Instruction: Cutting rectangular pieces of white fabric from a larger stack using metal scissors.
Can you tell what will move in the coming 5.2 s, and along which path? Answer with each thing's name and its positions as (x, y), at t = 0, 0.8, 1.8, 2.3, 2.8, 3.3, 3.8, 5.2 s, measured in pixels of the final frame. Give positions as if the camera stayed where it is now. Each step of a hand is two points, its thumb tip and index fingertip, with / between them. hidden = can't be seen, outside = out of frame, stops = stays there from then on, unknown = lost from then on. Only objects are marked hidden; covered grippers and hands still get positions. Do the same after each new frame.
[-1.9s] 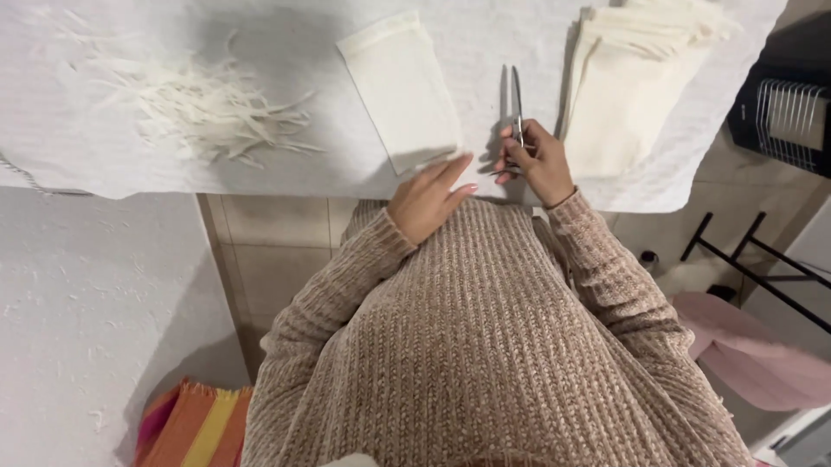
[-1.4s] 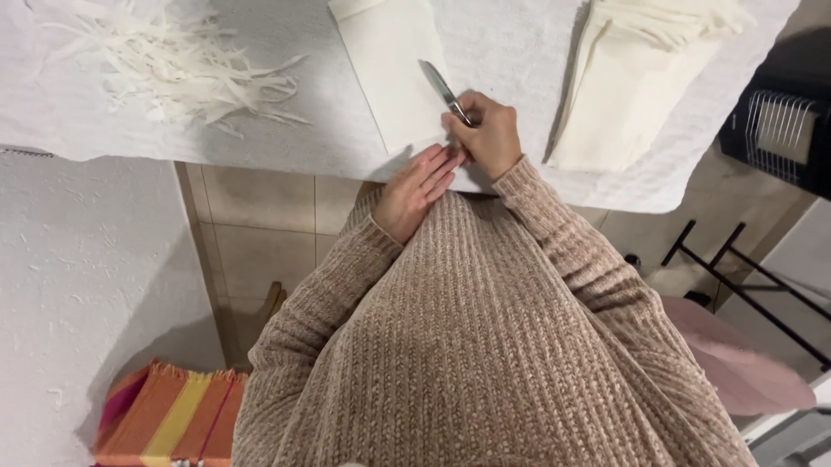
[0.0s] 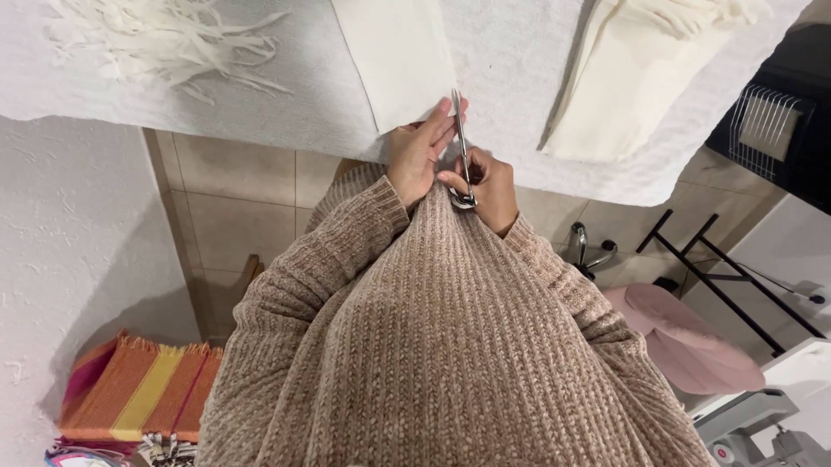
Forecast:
metal scissors: (464, 156) (463, 146) (461, 125) (464, 116) (468, 112) (472, 107) (474, 100) (527, 77)
white fabric rectangle: (396, 58) (394, 60) (399, 62) (406, 62) (411, 62) (416, 64) (418, 63) (394, 55)
left hand: (449, 102)/(454, 106) (447, 105)/(449, 114) (447, 117)/(444, 125) (447, 124)/(444, 125) (449, 121)/(447, 129) (439, 124)/(440, 127) (444, 126)/(445, 125) (406, 125)/(393, 97)
right hand: (438, 173)/(457, 172) (436, 165)/(457, 166) (434, 147)/(454, 149) (439, 139)/(460, 143) (442, 137)/(462, 141) (446, 133)/(468, 137) (444, 124)/(468, 132) (512, 121)/(537, 80)

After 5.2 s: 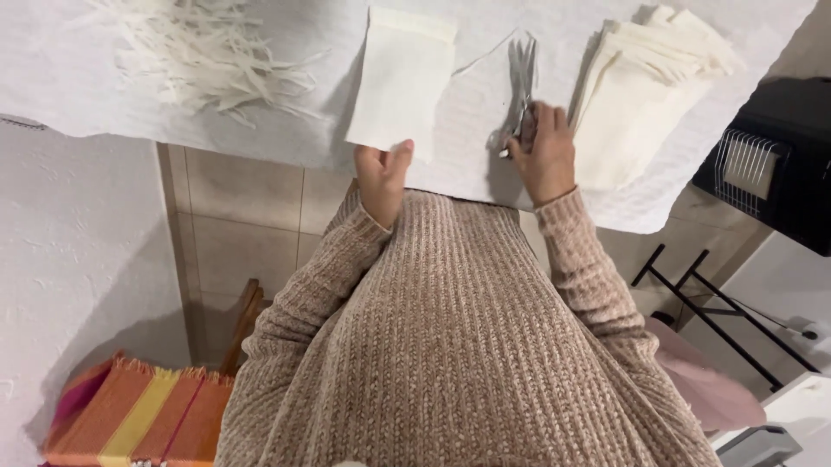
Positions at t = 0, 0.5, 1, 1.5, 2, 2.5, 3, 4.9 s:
metal scissors: (523, 101) (535, 150) stops
white fabric rectangle: (400, 80) (372, 87) (362, 40) outside outside outside outside hidden
white fabric rectangle: (636, 114) (636, 114) (636, 114) (636, 114) (636, 114) (636, 114) (636, 114) (596, 145)
left hand: (411, 145)/(398, 119) (363, 116)/(344, 100) (350, 100)/(324, 34) outside outside outside outside (415, 154)/(403, 129)
right hand: (510, 142)/(533, 104) (407, 111)/(445, 21) (419, 166)/(407, 115) outside outside outside outside (658, 147)/(676, 149)

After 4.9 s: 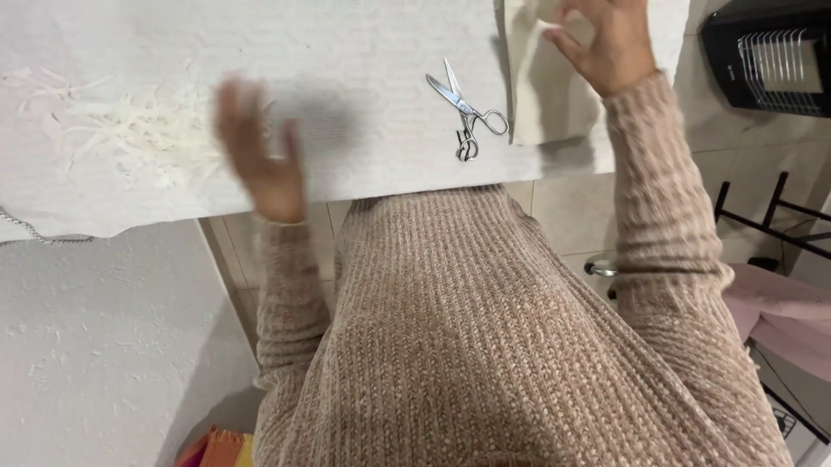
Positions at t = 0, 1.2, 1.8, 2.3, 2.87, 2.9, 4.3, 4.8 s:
metal scissors: (465, 112) (465, 112) (454, 106) (431, 119) (404, 175) (404, 176) (399, 163) (395, 157)
white fabric rectangle: (552, 78) (327, 126) (340, 94) (345, 93) (346, 92) (346, 92) (363, 89) (369, 91)
left hand: (293, 108)/(258, 81) (267, 104)/(257, 125) (281, 96)/(290, 88) (338, 145)/(349, 143) (342, 146)/(340, 145) (342, 146)/(340, 145) (364, 152)/(364, 148) (370, 156)/(370, 150)
right hand: (549, 33)/(562, 25) (400, 116)/(398, 120) (447, 117)/(453, 101) (419, 143)/(410, 134) (387, 203)/(398, 202) (386, 202)/(398, 201) (373, 192)/(397, 189) (367, 185)/(387, 184)

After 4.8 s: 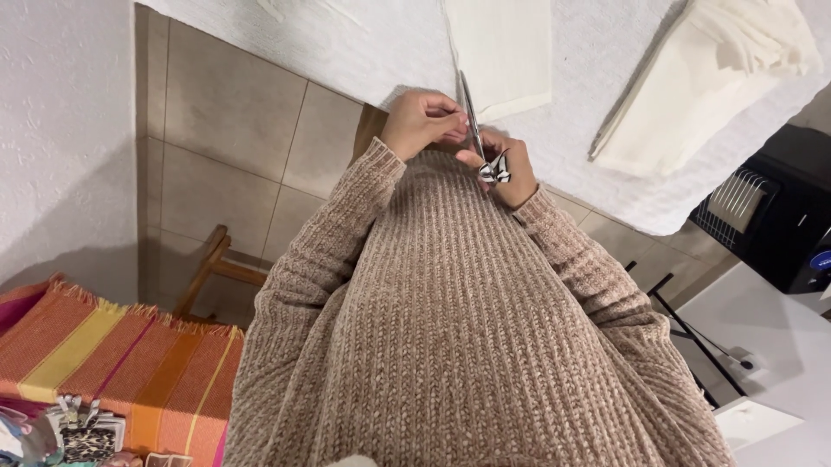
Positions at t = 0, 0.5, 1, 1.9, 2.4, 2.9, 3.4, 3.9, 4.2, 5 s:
metal scissors: (476, 134) (478, 125) (476, 120) (476, 116) (474, 108) (474, 102) (471, 103) (471, 93) (470, 88) (471, 66)
left hand: (461, 122)/(462, 115) (461, 101)/(460, 98) (458, 83)/(460, 83) (458, 75)/(459, 71) (456, 83)/(459, 80) (458, 86)/(460, 79) (451, 68)/(452, 65) (456, 71)/(458, 70) (458, 76)/(459, 72) (461, 86)/(461, 82)
right hand: (458, 155)/(469, 161) (459, 145)/(468, 150) (459, 142)/(462, 145) (460, 139)/(468, 146) (461, 134)/(460, 135) (459, 128)/(461, 129) (455, 131)/(461, 137) (456, 123)/(456, 117) (455, 116)/(458, 117) (458, 96)/(461, 95)

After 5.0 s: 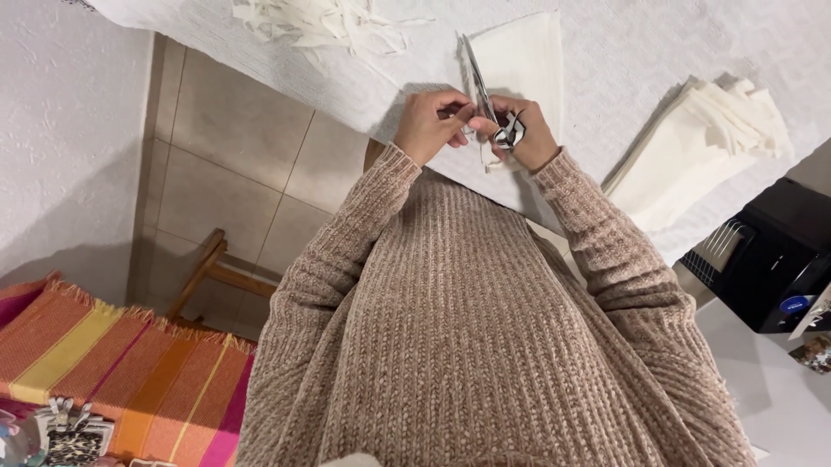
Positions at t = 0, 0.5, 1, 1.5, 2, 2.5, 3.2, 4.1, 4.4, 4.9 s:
metal scissors: (486, 99) (571, 114) (549, 123) (627, 44) (524, 132) (489, 174) (493, 171) (497, 169) (500, 159) (504, 153)
white fabric rectangle: (519, 75) (504, 88) (500, 79) (535, 89) (539, 80) (570, 100) (574, 107) stops
thin white fabric strip: (470, 127) (338, 42) hidden hidden hidden hidden hidden hidden hidden hidden
left hand: (474, 115)/(474, 111) (359, 40)/(349, 28) (488, 29)/(480, 17) (466, 83)/(466, 45) (457, 114)/(454, 110) (490, 133)/(485, 131) (494, 142)/(491, 140) (495, 126)/(489, 124) stops
right hand: (472, 125)/(475, 124) (547, 114)/(562, 111) (536, 130)/(548, 125) (640, 54)/(648, 42) (493, 145)/(508, 142) (473, 188)/(478, 193) (475, 184)/(484, 195) (478, 180)/(488, 193) (479, 171)/(489, 185) (483, 165)/(493, 180)

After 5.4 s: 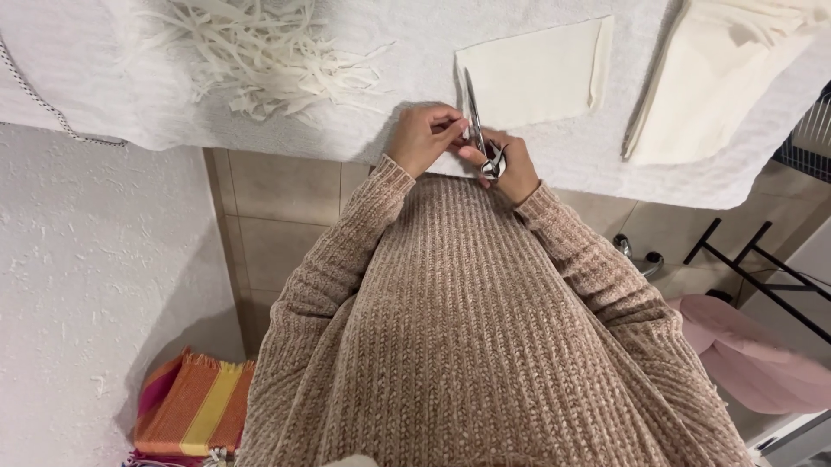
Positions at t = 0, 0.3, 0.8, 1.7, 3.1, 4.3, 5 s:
metal scissors: (478, 127) (476, 122) (475, 111) (473, 98) outside stops
white fabric rectangle: (534, 74) (532, 73) (532, 75) (528, 75) outside outside hidden
white fabric rectangle: (706, 88) (706, 88) (706, 88) (706, 88) (706, 88) (693, 152) (455, 99)
left hand: (462, 123)/(462, 121) (457, 122)/(459, 120) (458, 128)/(461, 128) (448, 131)/(450, 130) outside (585, 115)/(606, 57) (414, 30)/(407, 20)
right hand: (454, 148)/(469, 159) (456, 143)/(469, 153) (454, 131)/(470, 145) (444, 124)/(468, 134) outside (673, 93)/(685, 98) (522, 129)/(519, 114)

